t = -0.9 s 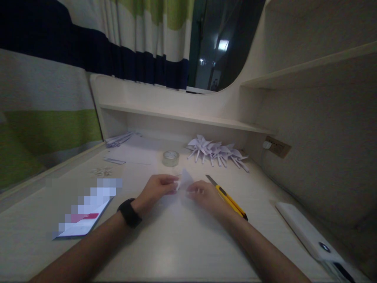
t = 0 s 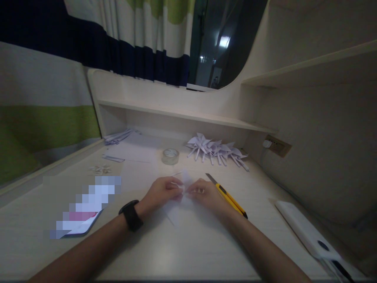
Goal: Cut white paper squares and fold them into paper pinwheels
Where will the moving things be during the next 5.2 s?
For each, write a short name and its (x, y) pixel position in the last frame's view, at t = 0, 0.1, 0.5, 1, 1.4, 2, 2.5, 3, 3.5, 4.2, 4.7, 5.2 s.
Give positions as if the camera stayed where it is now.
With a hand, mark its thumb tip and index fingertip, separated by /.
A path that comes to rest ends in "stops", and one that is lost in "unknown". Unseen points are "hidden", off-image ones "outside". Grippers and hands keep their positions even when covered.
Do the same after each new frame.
white paper square, partly folded into a pinwheel: (181, 193) (181, 193) (181, 193) (181, 193) (182, 193) (183, 190) (183, 189) (183, 188) (184, 185) (184, 187) (184, 188) (181, 189)
left hand: (184, 190)/(182, 187) (184, 191)/(183, 187) (184, 190)/(182, 186) (184, 191)/(183, 186) (185, 194)/(184, 188) (182, 190)/(184, 186) (182, 189)/(185, 187) (182, 189)/(183, 183) (184, 191)/(180, 185) (188, 190)/(183, 184) (185, 188)/(182, 182) (180, 181)/(176, 175)
right hand: (188, 196)/(187, 193) (188, 196)/(187, 193) (188, 195)/(187, 193) (188, 196)/(187, 193) (188, 196)/(188, 195) (188, 197)/(187, 191) (185, 196)/(184, 188) (186, 195)/(185, 188) (185, 197)/(184, 191) (186, 192)/(187, 189) (188, 192)/(188, 186) (189, 188)/(190, 183)

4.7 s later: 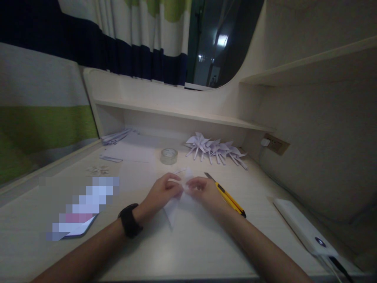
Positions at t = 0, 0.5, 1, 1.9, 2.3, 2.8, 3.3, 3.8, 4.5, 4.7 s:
white paper square, partly folded into a pinwheel: (182, 187) (179, 188) (179, 182) (181, 179) (180, 180) (179, 182) (180, 182) (182, 179) (181, 178) (179, 179)
left hand: (184, 187)/(180, 182) (178, 180)/(175, 174) (173, 177)/(167, 183) (173, 173)/(165, 166) (175, 177)/(173, 175) (169, 178)/(168, 181) (176, 181)/(163, 169) (176, 182)/(173, 179) (174, 177)/(170, 170) (172, 176)/(170, 169)
right hand: (186, 191)/(186, 185) (188, 187)/(188, 182) (191, 182)/(192, 175) (193, 180)/(195, 174) (194, 180)/(195, 174) (191, 182)/(193, 176) (190, 182)/(192, 177) (191, 183)/(192, 178) (189, 185)/(190, 179) (187, 186)/(188, 180)

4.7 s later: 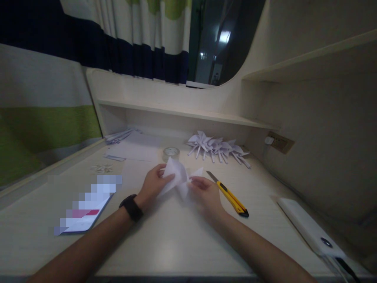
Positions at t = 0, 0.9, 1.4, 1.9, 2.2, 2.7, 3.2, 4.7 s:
white paper square, partly folded into a pinwheel: (181, 178) (181, 182) (181, 185) (178, 186) (177, 188) (179, 187) (182, 182) (185, 175)
left hand: (174, 174)/(172, 168) (166, 184)/(175, 173) (171, 186)/(174, 183) (164, 177)/(162, 178) (168, 183)/(165, 186) (175, 182)/(175, 185) (181, 177)/(176, 176) (179, 172)/(176, 166)

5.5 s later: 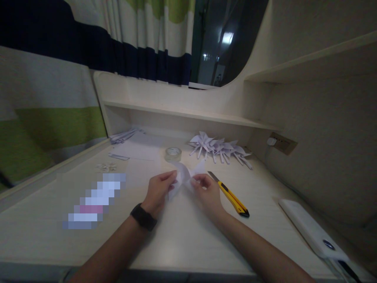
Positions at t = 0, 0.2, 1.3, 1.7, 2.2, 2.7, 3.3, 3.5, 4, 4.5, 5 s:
white paper square, partly folded into a pinwheel: (185, 178) (186, 176) (191, 169) stops
left hand: (179, 173)/(179, 173) (182, 175)/(179, 169) (185, 175)/(187, 172) (185, 175)/(187, 172) (184, 176)/(188, 172) (184, 177)/(187, 173) (183, 177)/(187, 173) (184, 178)/(187, 174) (185, 179)/(187, 175) (190, 181)/(187, 175) (190, 182)/(188, 177)
right hand: (194, 181)/(194, 180) (193, 182)/(193, 181) (196, 178)/(201, 176) (195, 178)/(200, 177) stops

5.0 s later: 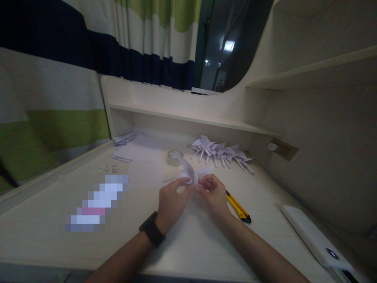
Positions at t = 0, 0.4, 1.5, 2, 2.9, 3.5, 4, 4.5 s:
left hand: (192, 186)/(191, 180) (195, 186)/(192, 179) (191, 183)/(192, 179) (190, 181)/(192, 179) (188, 182)/(190, 179) (184, 182)/(182, 179) (184, 181)/(187, 181) (186, 181)/(188, 181)

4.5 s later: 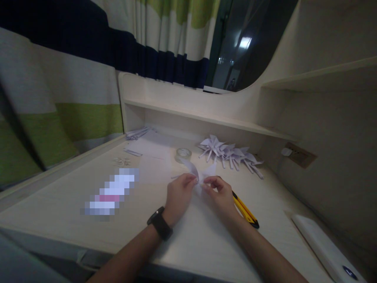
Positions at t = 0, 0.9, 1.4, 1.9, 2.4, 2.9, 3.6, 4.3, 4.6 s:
white paper square, partly folded into a pinwheel: (199, 177) (200, 176) (202, 175) (205, 174) (205, 175) (205, 174) (205, 177) (198, 185) (199, 185)
left hand: (195, 179)/(197, 180) (196, 180)/(199, 179) (204, 181)/(202, 180) (203, 180)/(203, 179) (203, 180)/(204, 179) (203, 181)/(204, 179) (203, 184)/(205, 180) (194, 179)/(201, 183) (197, 182)/(199, 186)

